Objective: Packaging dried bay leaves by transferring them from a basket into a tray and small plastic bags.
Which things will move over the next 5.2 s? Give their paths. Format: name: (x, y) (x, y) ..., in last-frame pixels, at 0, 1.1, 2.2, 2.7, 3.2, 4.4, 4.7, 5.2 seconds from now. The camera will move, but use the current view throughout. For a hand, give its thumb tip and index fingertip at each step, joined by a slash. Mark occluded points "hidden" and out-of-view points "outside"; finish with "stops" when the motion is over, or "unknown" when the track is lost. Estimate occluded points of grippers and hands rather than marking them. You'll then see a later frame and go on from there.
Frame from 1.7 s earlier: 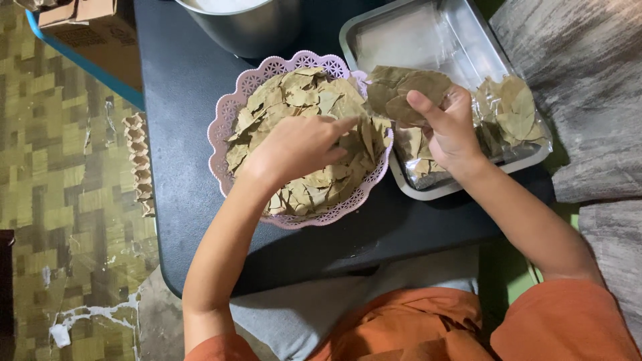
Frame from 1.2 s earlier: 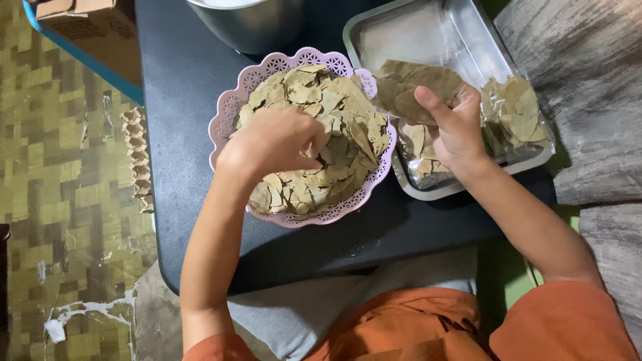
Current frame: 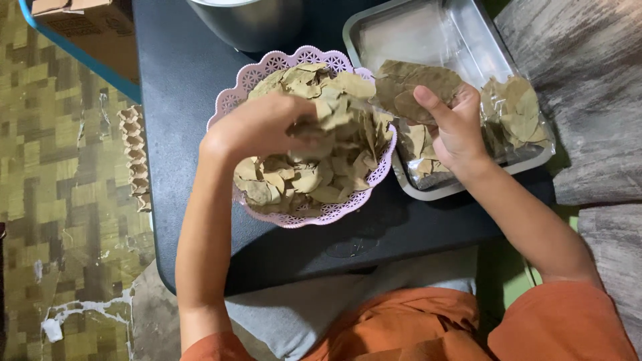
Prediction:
small plastic bag full of bay leaves: (417, 91) (419, 90) (411, 94) (406, 100) (408, 102) (416, 96) stops
pale bay leaf: hidden hidden (339, 89) (369, 89) (386, 94) (396, 86) stops
left hand: (309, 154)/(315, 134) (312, 143)/(319, 119) (319, 77)/(332, 68) (351, 81)/(343, 82) (364, 100)/(366, 100) (386, 224)/(381, 194) (379, 203)/(381, 191) (388, 220)/(386, 218)
right hand: (420, 85)/(423, 84) (420, 80)/(424, 85) (415, 95)/(420, 85) (408, 104)/(415, 90) (408, 103)/(413, 92) (416, 97)/(422, 91) (416, 95)/(422, 100) (414, 91)/(423, 94)

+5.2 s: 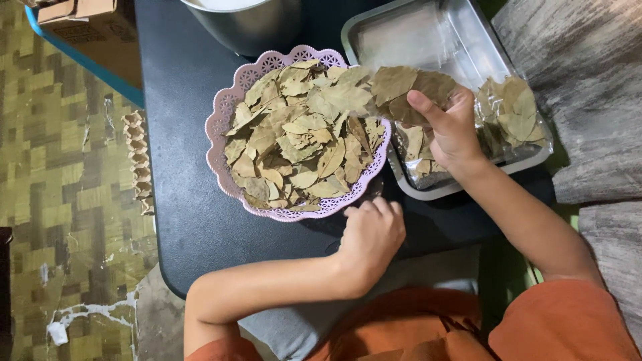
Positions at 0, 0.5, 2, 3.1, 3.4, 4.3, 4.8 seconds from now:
pink scalloped plastic basket: (298, 134) (298, 134) (307, 161) stops
pale bay leaf: (392, 83) (395, 81) (393, 82) (392, 88) (387, 96) (389, 93) (392, 91)
narrow brown bay leaf: hidden hidden hidden (343, 94) (357, 95) (371, 99) (375, 100)
left hand: (385, 217)/(383, 216) (299, 147)/(315, 150) (326, 195)/(332, 195) (327, 108)/(318, 127) (337, 106)/(328, 121) (360, 103)/(350, 109) (359, 102)/(358, 108)
right hand: (408, 89)/(417, 92) (411, 93)/(417, 85) (407, 89)/(417, 90) (409, 99)/(414, 90) stops

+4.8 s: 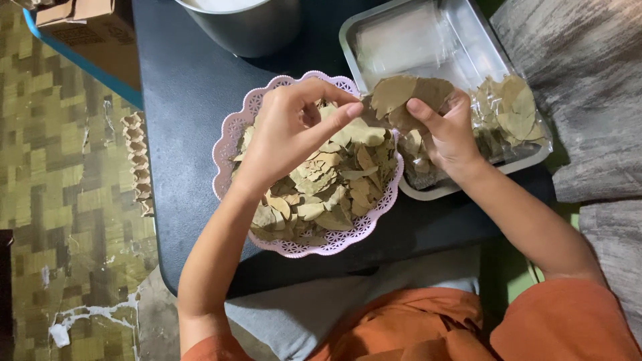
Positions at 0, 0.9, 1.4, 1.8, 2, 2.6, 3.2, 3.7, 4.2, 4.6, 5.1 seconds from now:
small plastic bag full of bay leaves: (410, 101) (409, 107) (396, 135) (434, 126) (472, 105) (492, 114) (507, 114) stops
small clear plastic bag: hidden hidden hidden hidden hidden hidden hidden hidden (391, 45) (378, 39) (371, 116)
left hand: (360, 107)/(358, 112) (366, 117)/(371, 118) (360, 131)/(363, 131) (375, 135)/(385, 116) (365, 125)/(370, 118) (367, 129)/(371, 125) (371, 141)/(371, 136) (343, 128)/(348, 122) (326, 143)/(330, 136) (319, 121)/(320, 99) (345, 132)/(327, 144)
right hand: (409, 104)/(413, 91) (412, 114)/(413, 95) (434, 147)/(422, 120) (442, 126)/(436, 115) (478, 88)/(468, 60) (461, 115)/(440, 78) (461, 151)/(434, 117) (456, 85)/(454, 48) (418, 52)/(414, 58) (391, 43)/(387, 34) (420, 109)/(389, 62)

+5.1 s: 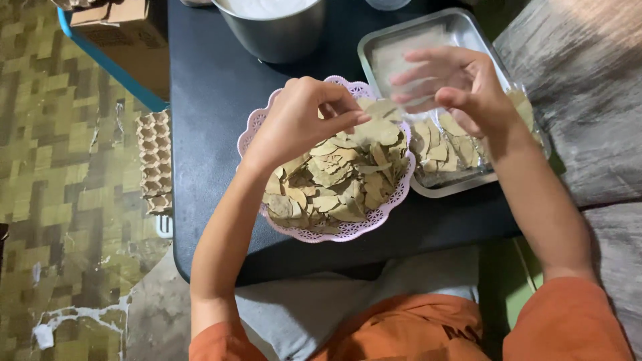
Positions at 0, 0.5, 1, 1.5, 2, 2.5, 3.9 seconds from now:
small clear plastic bag: (393, 105) (393, 90) (396, 91) (399, 92) (405, 90) (419, 101) (411, 95)
left hand: (370, 117)/(352, 129) (356, 61)/(359, 86) (355, 61)/(362, 83) (372, 81)/(383, 85) (377, 90)/(391, 88) (389, 111)/(408, 104) (288, 118)/(287, 107)
right hand: (438, 97)/(409, 62) (430, 83)/(429, 77) (430, 88)/(424, 78) (417, 101)/(416, 86) (426, 94)/(417, 86) (436, 95)/(416, 86) (433, 102)/(418, 81)

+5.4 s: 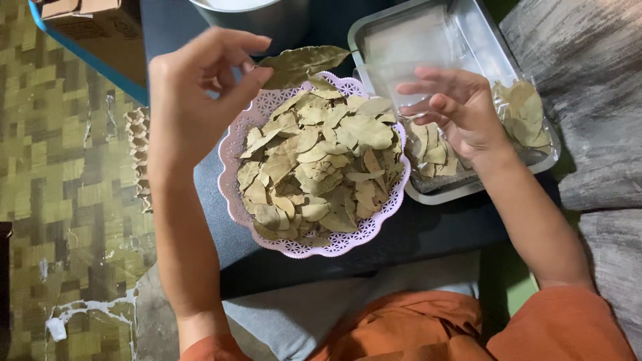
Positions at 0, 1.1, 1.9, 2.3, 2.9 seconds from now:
small clear plastic bag: (411, 90) (407, 106) (407, 103) stops
long dark green bay leaf: (301, 65) (402, 109) (407, 107) (405, 108) (409, 102)
small olive bay leaf: hidden hidden (325, 82) (324, 87) (335, 73)
left hand: (266, 69)/(266, 53) (372, 113)/(381, 95) (308, 87)/(309, 53) (303, 100)/(310, 97) (315, 84)/(316, 78)
right hand: (427, 102)/(418, 72) (419, 106)/(414, 84) (421, 99)/(419, 83) (420, 103)/(414, 83) (426, 95)/(423, 79)

